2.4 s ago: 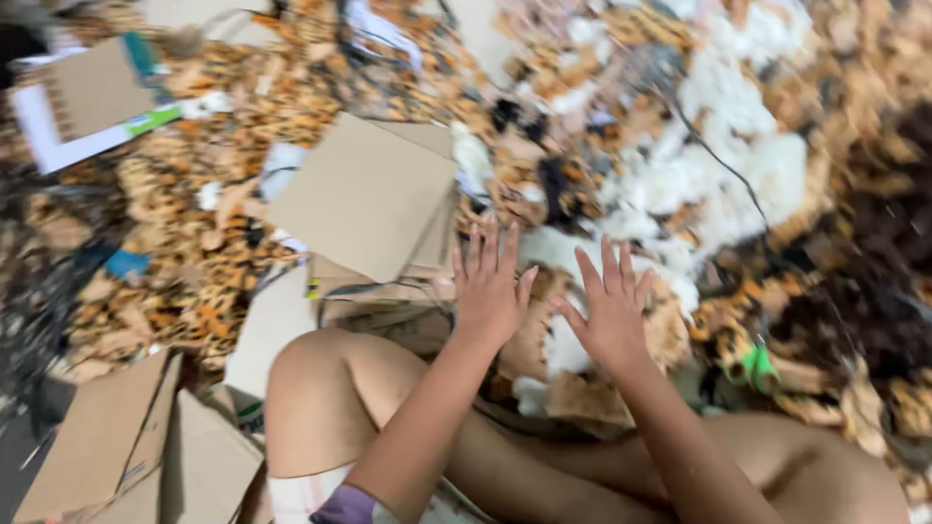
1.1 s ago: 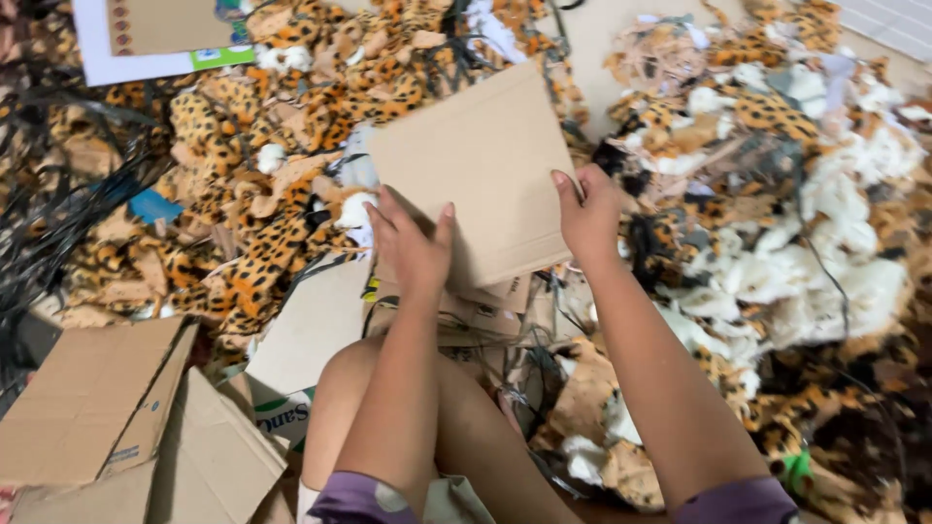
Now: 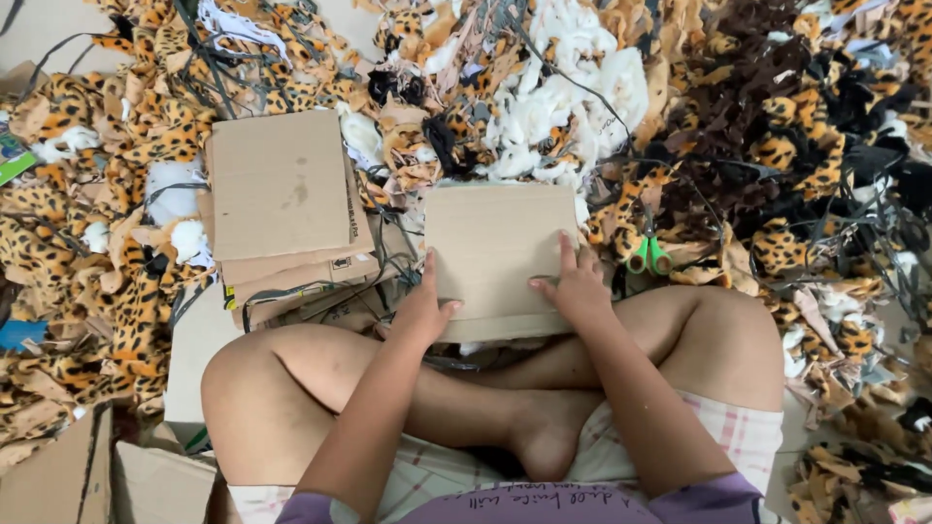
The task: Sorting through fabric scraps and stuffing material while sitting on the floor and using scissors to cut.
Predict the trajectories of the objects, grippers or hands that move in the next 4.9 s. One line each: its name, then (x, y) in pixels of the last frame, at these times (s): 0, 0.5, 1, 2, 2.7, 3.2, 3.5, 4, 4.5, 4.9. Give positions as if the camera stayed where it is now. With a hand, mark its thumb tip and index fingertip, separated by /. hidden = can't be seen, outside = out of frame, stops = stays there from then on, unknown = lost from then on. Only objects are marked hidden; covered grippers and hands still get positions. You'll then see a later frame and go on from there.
left hand: (459, 302)/(430, 254) (483, 312)/(428, 240) (481, 323)/(431, 249) (524, 253)/(518, 212) (524, 256)/(520, 215) (526, 253)/(519, 222) (527, 254)/(520, 222) (527, 253)/(524, 210) (500, 242)/(502, 205) (493, 223)/(440, 184)
right hand: (532, 279)/(566, 234) (522, 297)/(562, 223) (524, 318)/(530, 227) (510, 177)/(507, 160) (523, 155)/(516, 131) (475, 196)/(474, 186) (473, 199)/(476, 195) (520, 201)/(531, 187) (510, 211)/(515, 183) (517, 211)/(551, 179)

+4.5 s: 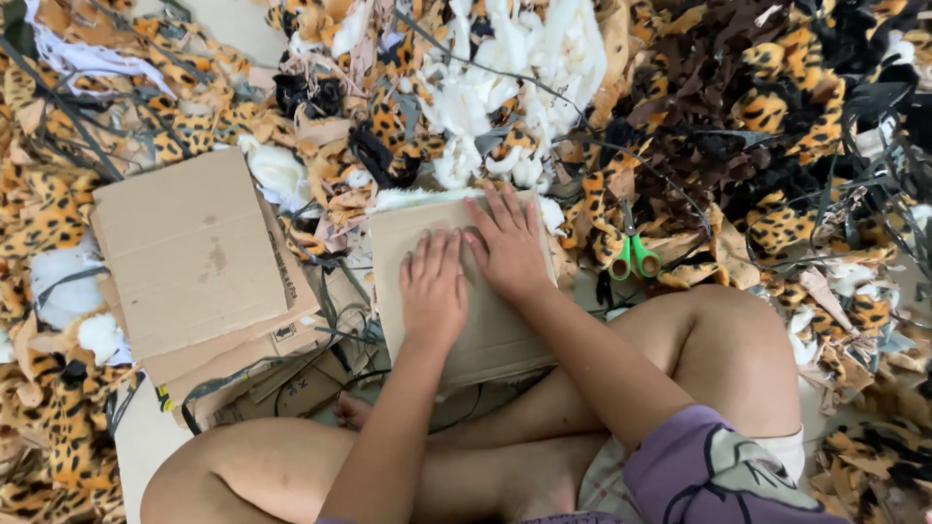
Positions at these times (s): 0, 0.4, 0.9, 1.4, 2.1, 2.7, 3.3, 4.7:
plain cardboard sheet: (466, 291) (466, 291) (440, 300) stops
shorter leopard-print fabric piece: hidden hidden hidden hidden hidden (390, 126) (380, 44) (408, 254)
left hand: (460, 276)/(455, 233) (445, 263)/(375, 225) (413, 267)/(351, 230) (432, 264)/(407, 223) (436, 269)/(419, 229) (395, 161)/(379, 148) (362, 76)/(327, 45) (375, 266)/(354, 263)
right hand: (466, 236)/(466, 202) (474, 237)/(508, 190) (447, 256)/(480, 202) (455, 255)/(448, 218) (439, 277)/(442, 224) (399, 123)/(377, 108) (385, 16)/(432, 25) (456, 259)/(454, 257)

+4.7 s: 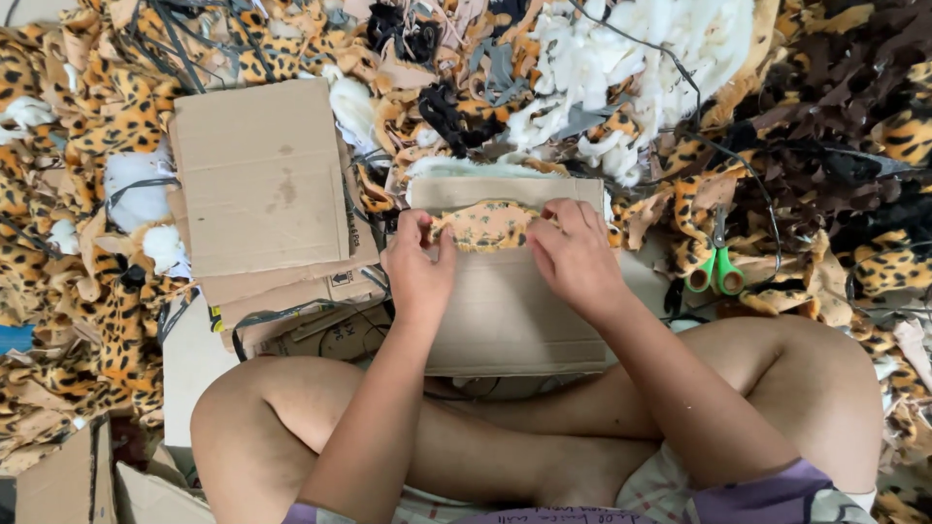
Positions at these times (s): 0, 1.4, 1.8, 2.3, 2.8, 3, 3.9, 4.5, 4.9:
shorter leopard-print fabric piece: (485, 227) (482, 203) stops
longer leopard-print fabric piece: hidden hidden hidden hidden (480, 84) (480, 52) (532, 204) (501, 256) (501, 253)
left hand: (449, 233)/(429, 226) (451, 215)/(436, 204) (491, 231)/(475, 205) (478, 162)/(479, 134) (449, 104)/(463, 107) (472, 57)/(469, 65) (477, 121)/(483, 113) (435, 266)/(412, 241) (430, 255)/(409, 239)
right hand: (534, 241)/(534, 239) (530, 235)/(523, 218) (523, 232)/(523, 224) (520, 136)/(506, 113) (505, 105)/(487, 94) (484, 73)/(498, 78) (572, 256)/(570, 236) (575, 256)/(568, 233) (579, 238)/(572, 236)

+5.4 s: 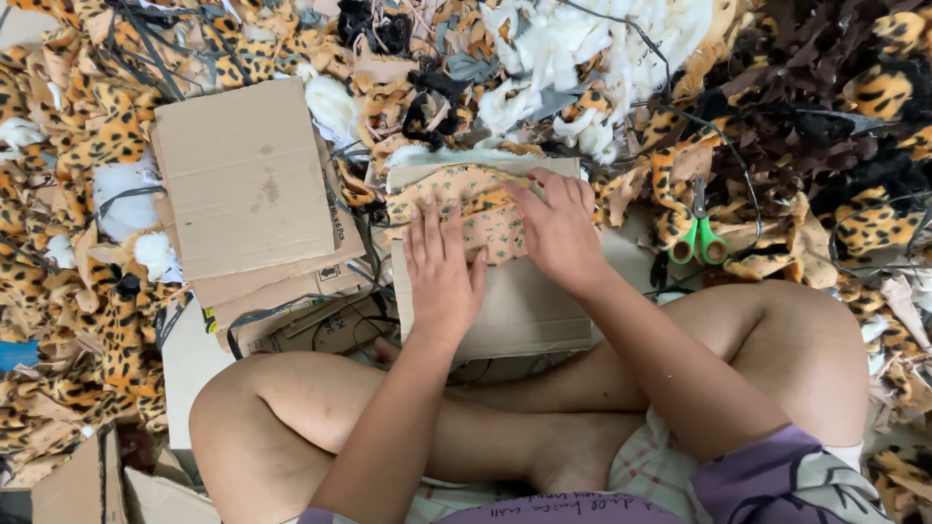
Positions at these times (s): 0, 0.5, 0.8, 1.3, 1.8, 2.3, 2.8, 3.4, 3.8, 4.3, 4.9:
left hand: (479, 252)/(456, 203) (476, 251)/(447, 204) (477, 250)/(446, 203) (476, 244)/(453, 200) (487, 250)/(462, 200) (490, 255)/(471, 205) (489, 253)/(468, 206) (479, 244)/(468, 198) (478, 231)/(460, 184) (444, 40)/outside (430, 12)/outside
right hand: (519, 206)/(505, 184) (517, 209)/(508, 201) (510, 217)/(504, 197) (512, 213)/(509, 197) (504, 225)/(502, 211) (483, 255)/(492, 193) (480, 255)/(487, 197) (484, 248)/(487, 198) (488, 239)/(494, 184) (444, 43)/(436, 4) outside

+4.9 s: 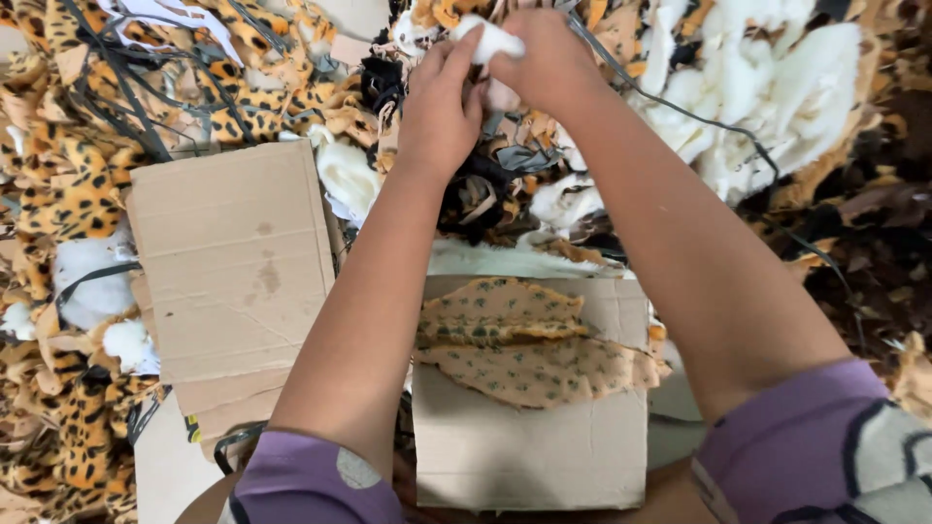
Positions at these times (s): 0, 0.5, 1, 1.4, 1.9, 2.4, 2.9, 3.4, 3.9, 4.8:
white fleece piece: (491, 39) (606, 213) (647, 459) (627, 412) (641, 415) (525, 455) (531, 493) (518, 451) (479, 436) (480, 436)
left hand: (479, 85)/(476, 27) (571, 191)/(539, 221) (601, 464)/(595, 440) (576, 459)/(569, 448) (588, 473)/(575, 444) (430, 423)/(437, 411) outside/(521, 434) (479, 423)/(472, 387) (418, 394)/(415, 389) (415, 398)/(421, 392)
right hand: (496, 60)/(499, 57) (619, 192)/(613, 171) (691, 400)/(671, 373) (660, 356)/(657, 335) (671, 357)/(670, 332) (588, 455)/(582, 430) (583, 446)/(564, 439) (553, 453)/(554, 408) (535, 443)/(507, 426) (538, 444)/(523, 430)

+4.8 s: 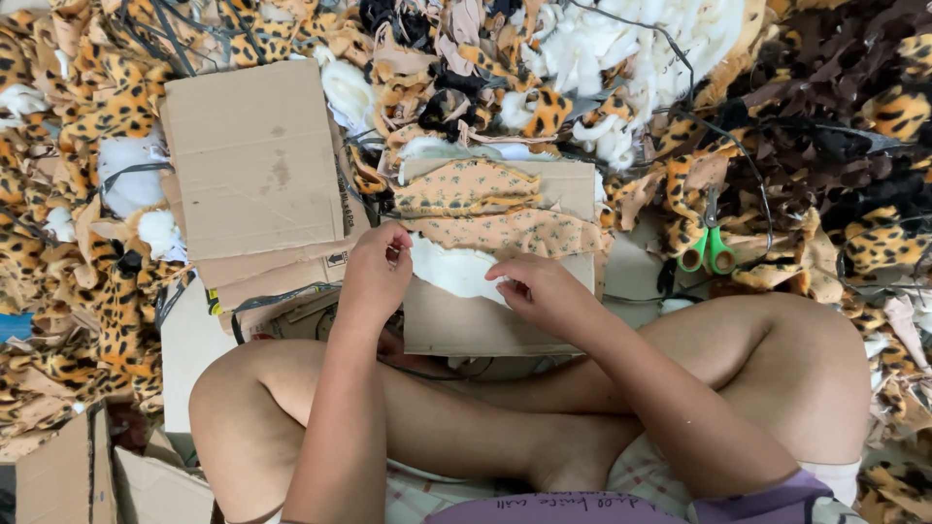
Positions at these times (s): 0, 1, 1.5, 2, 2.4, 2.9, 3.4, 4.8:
white fleece piece: (454, 271) (457, 269) (458, 269) (481, 268) stops
bunch of leopard-print and brown scraps: (696, 175) (696, 175) (696, 175) (696, 175) (696, 175) (693, 178) (726, 165) (807, 136)
left hand: (402, 253)/(407, 248) (401, 252)/(408, 246) (404, 255)/(412, 248) (433, 240)/(430, 212) (495, 252)/(473, 205) (682, 229)/(702, 190) (714, 143)/(699, 146) (815, 68)/(796, 84)
right hand: (502, 285)/(491, 277) (505, 282)/(496, 276) (503, 269)/(492, 245) (497, 272)/(491, 240) (483, 288)/(489, 229) (708, 187)/(707, 181) (707, 172)/(721, 157) (788, 194)/(806, 93)

